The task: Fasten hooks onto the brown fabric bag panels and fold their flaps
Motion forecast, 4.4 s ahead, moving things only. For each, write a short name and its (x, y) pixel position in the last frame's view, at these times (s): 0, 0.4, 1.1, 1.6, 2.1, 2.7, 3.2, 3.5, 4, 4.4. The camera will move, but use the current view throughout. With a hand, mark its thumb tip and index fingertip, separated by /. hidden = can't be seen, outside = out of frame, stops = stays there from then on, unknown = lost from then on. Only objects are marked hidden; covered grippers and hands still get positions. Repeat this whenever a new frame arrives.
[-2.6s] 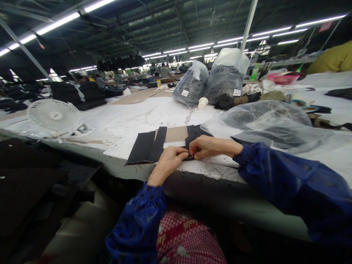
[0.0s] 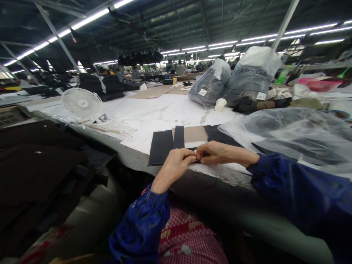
right hand: (204, 161)/(200, 163) (202, 163)/(200, 163) (198, 159)/(203, 153) (206, 155)/(202, 155) (203, 156)/(203, 156) (197, 157)/(197, 158) (195, 158)/(198, 157) (193, 158)/(197, 157) (191, 158)/(196, 157) (190, 157)/(188, 154)

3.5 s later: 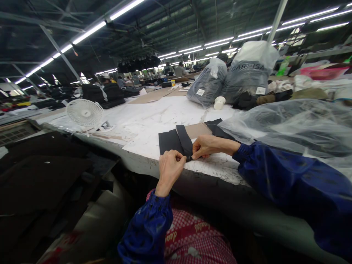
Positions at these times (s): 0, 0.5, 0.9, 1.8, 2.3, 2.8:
left hand: (183, 156)/(183, 161) (188, 157)/(185, 162) (176, 155)/(180, 153) (167, 158)/(167, 158) (169, 157)/(170, 161) (171, 153)/(172, 158)
right hand: (193, 159)/(197, 158) (191, 159)/(196, 157) (190, 158)/(188, 155) (182, 161)/(187, 158) (177, 160)/(188, 156) (175, 156)/(188, 151)

